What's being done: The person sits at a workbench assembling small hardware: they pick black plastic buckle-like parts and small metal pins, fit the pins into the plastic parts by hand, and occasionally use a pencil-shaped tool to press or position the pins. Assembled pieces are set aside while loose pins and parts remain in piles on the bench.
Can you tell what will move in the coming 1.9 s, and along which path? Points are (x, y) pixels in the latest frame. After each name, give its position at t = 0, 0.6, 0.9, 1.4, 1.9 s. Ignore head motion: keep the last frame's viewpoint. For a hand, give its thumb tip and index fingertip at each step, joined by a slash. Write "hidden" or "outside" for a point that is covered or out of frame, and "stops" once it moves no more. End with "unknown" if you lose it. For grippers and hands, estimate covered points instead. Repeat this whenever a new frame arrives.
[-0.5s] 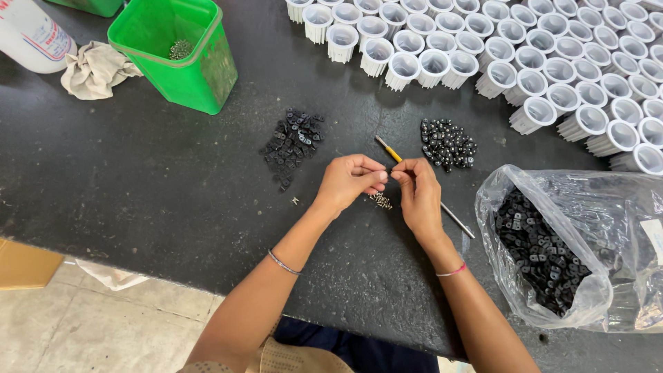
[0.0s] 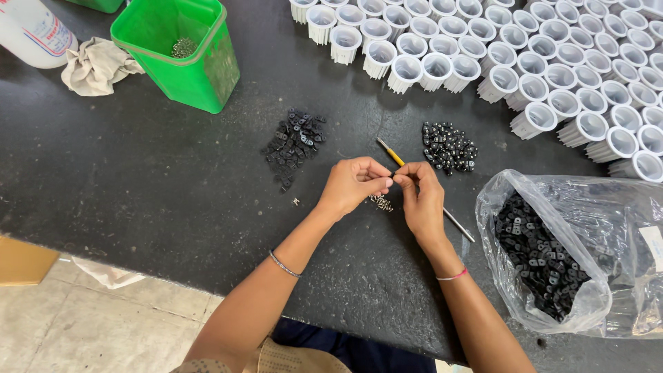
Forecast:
small black plastic buckle part: (392, 176) (399, 173) (377, 149) (369, 154) (384, 178)
left hand: (389, 181)/(388, 176) (396, 180)/(395, 175) (373, 156)/(372, 152) (365, 158)/(367, 153) (380, 173)/(380, 170)
right hand: (400, 174)/(403, 173) (405, 169)/(405, 171) (393, 181)/(389, 172) (378, 197)/(377, 192) (391, 187)/(389, 181)

